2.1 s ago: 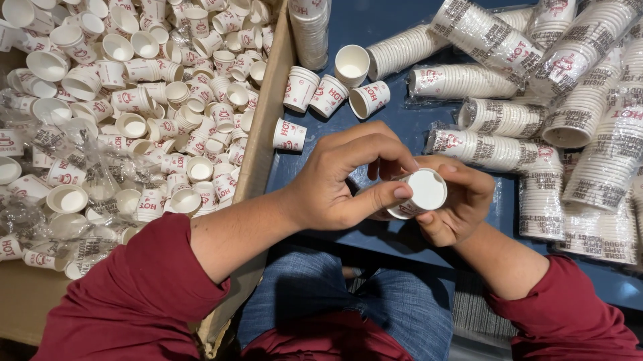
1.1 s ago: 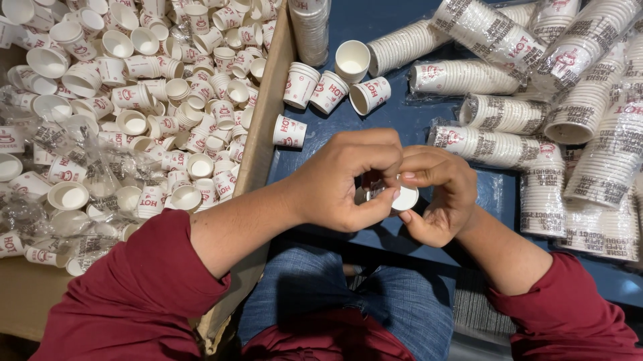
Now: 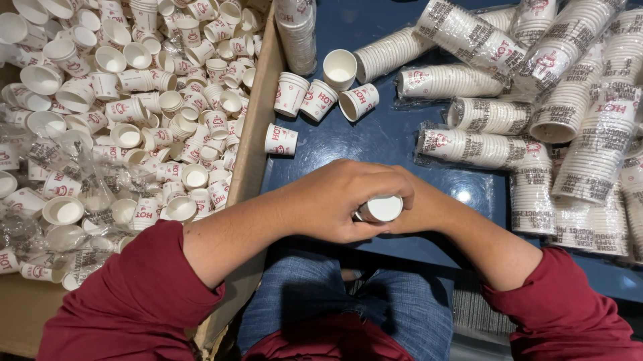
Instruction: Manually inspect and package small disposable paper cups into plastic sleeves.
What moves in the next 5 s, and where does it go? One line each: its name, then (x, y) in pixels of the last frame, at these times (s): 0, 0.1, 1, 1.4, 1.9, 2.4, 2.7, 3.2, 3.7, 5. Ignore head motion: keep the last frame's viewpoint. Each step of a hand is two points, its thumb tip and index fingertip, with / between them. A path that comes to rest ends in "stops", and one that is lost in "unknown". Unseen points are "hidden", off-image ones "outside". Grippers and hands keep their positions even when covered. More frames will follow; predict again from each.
tall stack of white paper cups: (379, 207) (378, 203) (382, 181) (382, 181) (382, 181) (382, 181) (382, 181) (373, 194) (385, 175) (390, 184)
clear printed plastic sleeve: hidden hidden hidden (46, 178) (142, 163) (170, 241) outside (443, 249) (447, 205) (481, 169)
left hand: (386, 230)/(403, 204) (386, 230)/(402, 198) (174, 204)/(176, 190) (115, 215)/(123, 195) (132, 208)/(131, 206) (148, 273)/(136, 271) outside/(296, 352) (352, 239)/(349, 192) (374, 235)/(408, 186) (409, 230)/(387, 146)
right hand: (369, 230)/(360, 211) (363, 225)/(351, 195) (414, 242)/(390, 173) (249, 340)/(235, 317) (147, 301)/(99, 235) (211, 319)/(217, 228) outside/(444, 233) (437, 285)/(474, 256) (442, 222)/(460, 205) (481, 188)/(489, 172)

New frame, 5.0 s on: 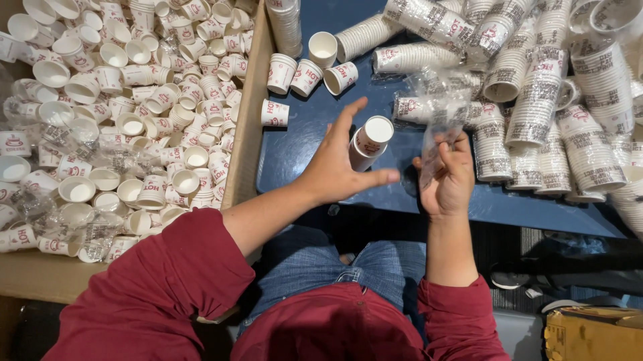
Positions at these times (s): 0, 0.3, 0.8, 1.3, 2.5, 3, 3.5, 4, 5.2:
clear printed plastic sleeve: (442, 122) (386, 77) (356, 62) (318, 44) (325, 167) (329, 185) (311, 180) (309, 183) (316, 194)
left hand: (387, 179)/(364, 108) (288, 83)/(315, 62) (291, 91)/(279, 91) (310, 107)/(281, 112) (280, 140)/(286, 136) (298, 165)/(272, 156) (318, 186)/(303, 179) (304, 175)/(308, 176) (308, 200)/(305, 191)
right hand: (445, 145)/(450, 131) (442, 88)/(449, 66) (403, 45)/(419, 7) (442, 46)/(403, 56) (380, 200)/(380, 193) (384, 194)/(391, 178) (314, 208)/(327, 184) (331, 194)/(334, 187) (330, 201)/(334, 196)

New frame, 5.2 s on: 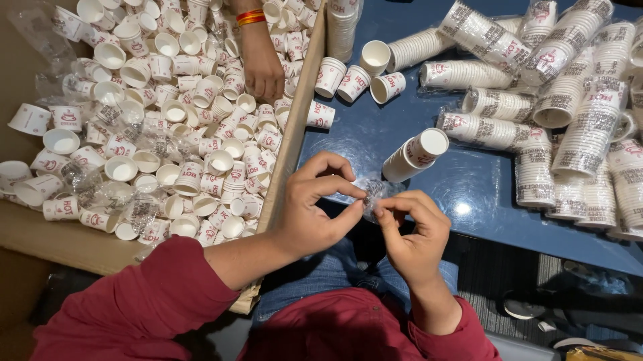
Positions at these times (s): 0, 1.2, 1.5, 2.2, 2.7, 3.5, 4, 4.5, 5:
tall stack of white paper cups: (415, 155) (415, 155) (415, 155) (415, 155) (415, 155) (409, 162) (457, 168) (467, 223) (445, 230)
clear printed plastic sleeve: (373, 199) (369, 223) (375, 218) (382, 217) (355, 180) (343, 164) (357, 169) stops
left hand: (360, 203)/(360, 195) (360, 204)/(367, 193) (361, 198)/(367, 188) (364, 198)/(360, 185) (322, 152)/(307, 146) (389, 244)/(375, 184) (381, 243)/(380, 201) (371, 224)/(377, 204) (379, 217)/(379, 202)
right hand: (377, 207)/(382, 203) (398, 209)/(390, 195) (368, 222)/(389, 187) (374, 219)/(392, 197) (393, 216)/(394, 199) (382, 183)/(406, 135) (415, 179)/(432, 154) (436, 249)/(443, 214) (431, 261)/(431, 227)

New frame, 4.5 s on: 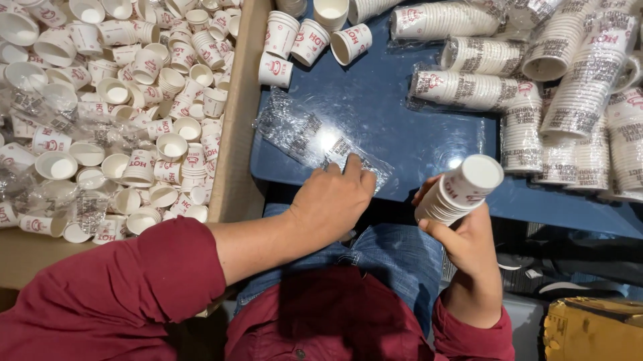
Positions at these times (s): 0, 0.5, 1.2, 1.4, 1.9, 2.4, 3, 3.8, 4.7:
tall stack of white paper cups: (457, 193) (433, 201) (417, 216) (422, 222) (415, 238) (427, 215) (416, 208) (417, 227) (415, 208)
clear printed plastic sleeve: (320, 142) (322, 140) (344, 152) (353, 142) (344, 155) (374, 137) (377, 142) (396, 144) (397, 142)
left hand: (349, 201)/(354, 179) (357, 194)/(355, 178) (393, 199)/(397, 185) (394, 215)/(405, 204) (400, 228)/(399, 217) (358, 158)/(331, 136) (410, 225)/(409, 178) (418, 241)/(429, 202) (415, 249)/(429, 214)
right hand: (421, 225)/(430, 185) (416, 238)/(416, 200) (421, 256)/(411, 205) (416, 265)/(412, 193) (422, 229)/(393, 210) (444, 231)/(421, 199) (419, 234)/(426, 195) (408, 255)/(412, 221) (412, 241)/(423, 199)

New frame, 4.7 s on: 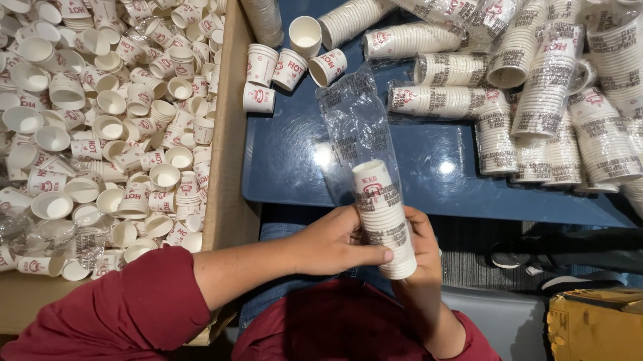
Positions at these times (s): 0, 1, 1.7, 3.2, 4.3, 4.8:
tall stack of white paper cups: (384, 220) (382, 216) (384, 211) (371, 183) (411, 235) (540, 257)
clear printed plastic sleeve: (365, 160) (373, 192) (386, 204) (371, 183) (411, 235) (540, 257)
left hand: (387, 258)/(400, 225) (385, 245)/(385, 206) (387, 225)/(380, 201) (376, 206)/(373, 174) (373, 241)/(394, 241) (522, 237)/(538, 206)
right hand: (389, 252)/(397, 211) (391, 241)/(398, 232) (387, 247)/(404, 212) (394, 236)/(431, 244) (426, 285)/(464, 263) (543, 299)/(545, 247)

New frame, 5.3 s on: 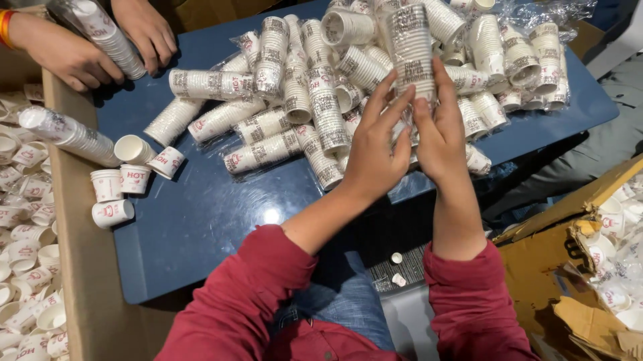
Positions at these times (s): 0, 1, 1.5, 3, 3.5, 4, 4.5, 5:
white paper cup with red print: (166, 162) (166, 162) (166, 162) (178, 179) (173, 174) (165, 166) (172, 176) (180, 176)
white paper cup with red print: (134, 150) (134, 150) (134, 150) (161, 176) (144, 184) hidden hidden hidden
left hand: (408, 132)/(417, 88) (319, 181)/(316, 160) (135, 180)/(120, 152) (175, 186)/(147, 159) (157, 181)/(135, 158) (160, 177)/(136, 156) (177, 184)/(154, 162) (166, 181)/(150, 165)
right hand: (419, 98)/(434, 60) (364, 193)/(378, 169) (165, 192)/(144, 171) (176, 195)/(147, 148) (173, 188)/(145, 155) (171, 183)/(150, 141) (174, 188)/(138, 136) (192, 189)/(160, 136)

